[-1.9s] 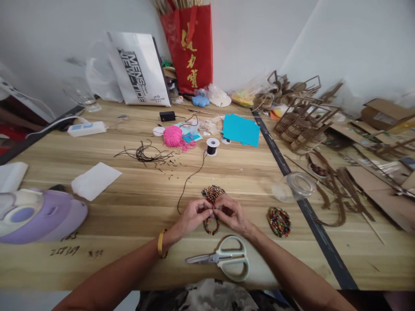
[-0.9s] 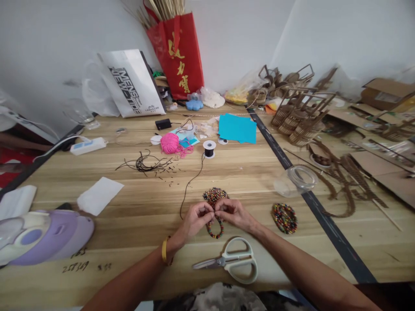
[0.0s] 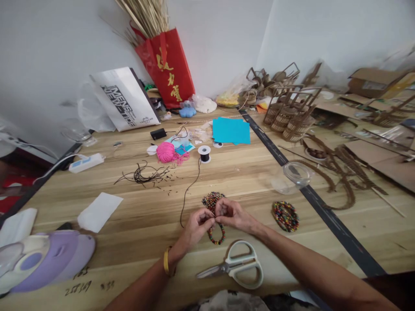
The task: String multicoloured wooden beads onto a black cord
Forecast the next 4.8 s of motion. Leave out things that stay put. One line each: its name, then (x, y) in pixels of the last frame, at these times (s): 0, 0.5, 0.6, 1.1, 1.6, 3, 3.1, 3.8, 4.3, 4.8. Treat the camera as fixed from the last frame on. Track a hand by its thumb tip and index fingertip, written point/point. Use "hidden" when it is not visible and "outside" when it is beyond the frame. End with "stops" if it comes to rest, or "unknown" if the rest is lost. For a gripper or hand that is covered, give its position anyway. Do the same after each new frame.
left hand: (217, 220)/(214, 221) (218, 221)/(216, 224) (218, 221)/(215, 224) (217, 219)/(213, 225) (216, 218)/(213, 224) (214, 217)/(210, 219) (214, 217)/(210, 214) (216, 225)/(217, 223) (214, 223)/(217, 224) (215, 224)/(216, 228)
right hand: (216, 221)/(219, 215) (214, 222)/(217, 218) (214, 222)/(217, 219) (213, 230)/(217, 223) (215, 226)/(218, 224) (217, 223)/(217, 224) stops

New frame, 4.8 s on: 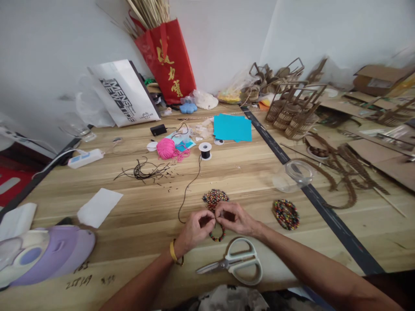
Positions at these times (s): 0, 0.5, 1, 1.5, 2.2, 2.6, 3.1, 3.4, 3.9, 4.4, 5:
left hand: (215, 221)/(216, 225) (214, 229)/(214, 227) (218, 225)/(215, 226) (215, 222)/(215, 226) (214, 216)/(213, 217) (213, 214)/(212, 218) (215, 218)/(213, 222) (217, 220)/(213, 224) (220, 225)/(215, 227) stops
right hand: (217, 220)/(218, 222) (216, 222)/(217, 224) (217, 221)/(219, 222) (217, 224)/(219, 223) (217, 220)/(216, 218) (219, 218)/(216, 218) (221, 221)/(215, 222) (219, 222)/(216, 224) (218, 225)/(209, 223) (221, 222)/(214, 222) (220, 221)/(216, 221)

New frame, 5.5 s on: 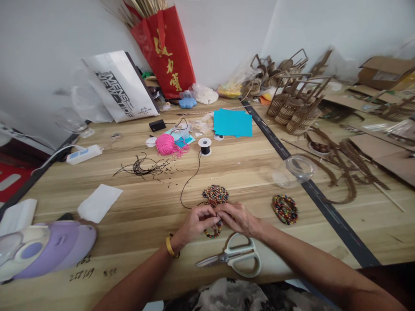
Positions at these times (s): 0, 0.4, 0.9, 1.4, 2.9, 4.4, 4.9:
multicoloured bead bracelet on black cord: (213, 230) (211, 228) (210, 223) (209, 223) (209, 218) stops
left hand: (222, 221)/(217, 222) (218, 217)/(214, 220) (214, 211)/(211, 216) (214, 209)/(210, 215) (213, 211)/(208, 212) (213, 212)/(210, 216) (214, 211)/(211, 213)

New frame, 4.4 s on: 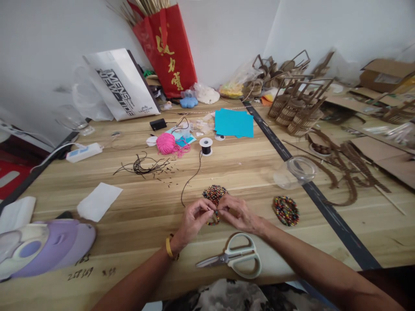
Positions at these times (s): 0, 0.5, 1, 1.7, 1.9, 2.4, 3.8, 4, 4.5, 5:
multicoloured bead bracelet on black cord: (213, 219) (211, 220) (208, 214) (210, 216) (213, 217) (213, 226) (212, 227) stops

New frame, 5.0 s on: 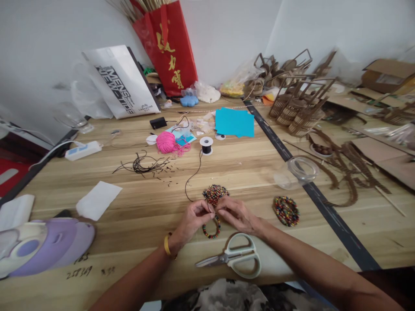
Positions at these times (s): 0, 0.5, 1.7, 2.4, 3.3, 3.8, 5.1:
left hand: (218, 215)/(210, 215) (216, 215)/(210, 215) (215, 213)/(214, 215) (213, 210)/(213, 212) (213, 209)/(212, 211) (215, 211)/(213, 213) (218, 213)/(213, 226)
right hand: (220, 214)/(218, 216) (217, 215)/(218, 217) (216, 214)/(217, 215) (223, 216)/(227, 219) (219, 218)/(217, 221) (218, 220)/(219, 220) (220, 221)/(227, 226)

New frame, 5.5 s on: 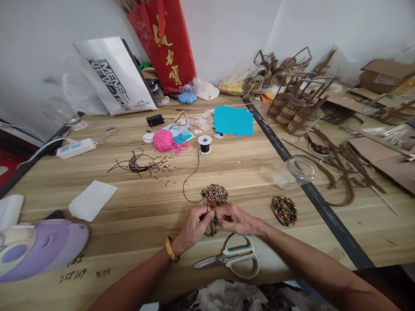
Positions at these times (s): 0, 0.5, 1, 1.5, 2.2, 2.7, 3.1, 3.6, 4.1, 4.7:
left hand: (216, 212)/(210, 225) (209, 207)/(209, 219) (218, 220)/(213, 214) (217, 217)/(214, 214) (219, 222)/(210, 222) (219, 226)/(211, 225) (214, 216)/(209, 217) (214, 213)/(210, 215) (215, 211)/(209, 218) (213, 210)/(208, 218)
right hand: (218, 224)/(227, 225) (216, 215)/(222, 220) (215, 215)/(220, 219) (215, 214)/(221, 219) (217, 222)/(224, 226) (221, 225)/(224, 230) (217, 207)/(218, 213) (217, 215)/(213, 216) (216, 217)/(218, 220) (217, 218)/(218, 225)

